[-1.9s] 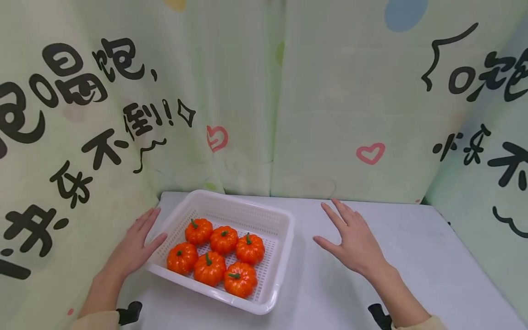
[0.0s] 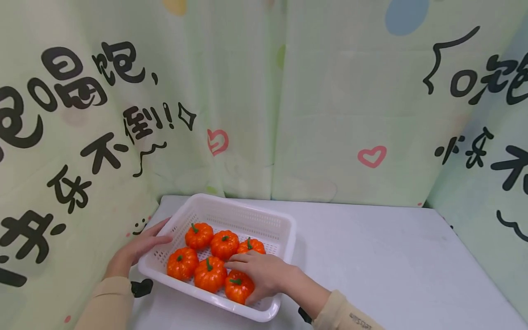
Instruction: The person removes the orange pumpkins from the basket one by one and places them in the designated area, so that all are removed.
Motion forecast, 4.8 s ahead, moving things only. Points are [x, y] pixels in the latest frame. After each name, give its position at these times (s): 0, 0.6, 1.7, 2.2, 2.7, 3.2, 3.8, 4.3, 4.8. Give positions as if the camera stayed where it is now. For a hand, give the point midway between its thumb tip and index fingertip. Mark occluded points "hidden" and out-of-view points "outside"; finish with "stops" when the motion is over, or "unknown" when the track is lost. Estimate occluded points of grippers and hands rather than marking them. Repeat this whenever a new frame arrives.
small orange pumpkin: [239, 287] [239, 288] [244, 269] [289, 230] [315, 232] [314, 240] [314, 245] stops
right hand: [241, 282] [242, 290] [247, 268] [290, 230] [314, 232] [313, 240] [313, 243] [312, 243] [315, 223]

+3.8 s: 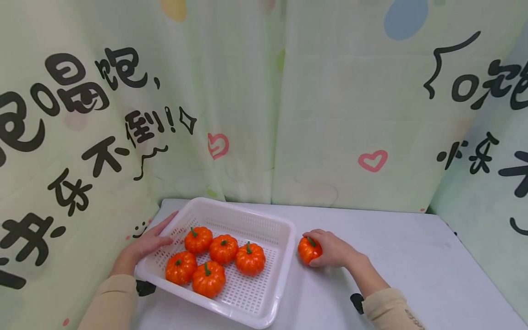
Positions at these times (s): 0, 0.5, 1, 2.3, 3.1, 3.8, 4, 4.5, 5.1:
small orange pumpkin: [250, 259] [250, 259] [250, 259] [250, 259] [247, 259] [251, 244] [258, 231] [285, 215] [320, 222]
right hand: [313, 248] [312, 248] [314, 227] [258, 239] [252, 258] [256, 243] [262, 230] [288, 215] [322, 221]

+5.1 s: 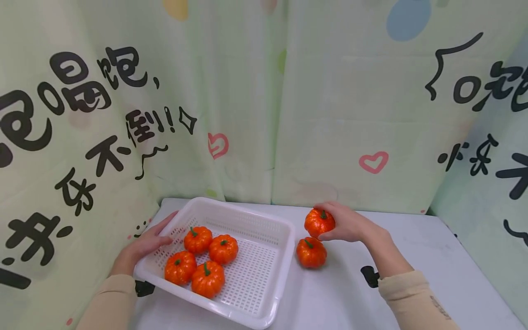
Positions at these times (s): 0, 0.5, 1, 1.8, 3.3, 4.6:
small orange pumpkin: [319, 223] [337, 237] [345, 249] [343, 256] stops
right hand: [321, 222] [337, 236] [346, 248] [343, 253] [307, 215] [243, 213]

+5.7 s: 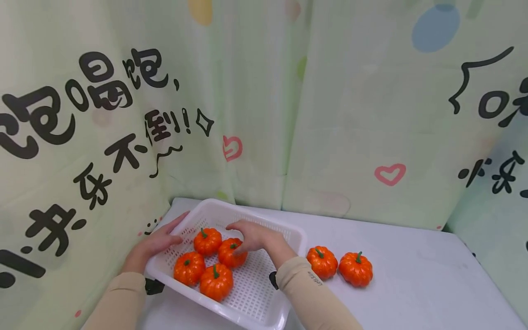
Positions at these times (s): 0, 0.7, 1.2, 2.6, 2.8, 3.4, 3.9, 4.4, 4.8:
small orange pumpkin: [233, 253] [230, 253] [233, 244] [311, 212] [327, 216] [363, 232] [385, 250] [392, 263] [391, 270]
right hand: [238, 240] [237, 251] [240, 243] [315, 210] [331, 215] [364, 230] [386, 246] [392, 258] [390, 265]

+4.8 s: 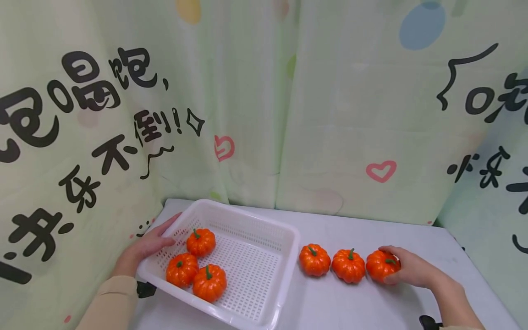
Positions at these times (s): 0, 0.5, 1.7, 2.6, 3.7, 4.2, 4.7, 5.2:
right hand: [382, 261] [381, 263] [377, 240] [318, 212] [244, 223] [223, 246] [216, 267] [215, 280]

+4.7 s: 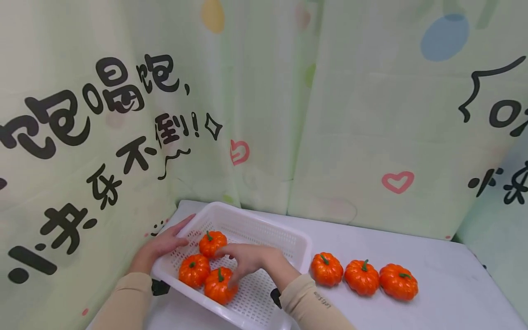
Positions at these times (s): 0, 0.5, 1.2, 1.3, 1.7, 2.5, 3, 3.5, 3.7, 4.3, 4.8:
small orange pumpkin: [220, 286] [220, 286] [222, 274] [224, 268] [245, 243] [300, 234] [322, 250] [335, 270] [335, 282] [331, 301] [331, 302]
right hand: [229, 269] [227, 282] [229, 271] [231, 266] [251, 243] [307, 232] [328, 247] [339, 268] [339, 279] [335, 297] [335, 299]

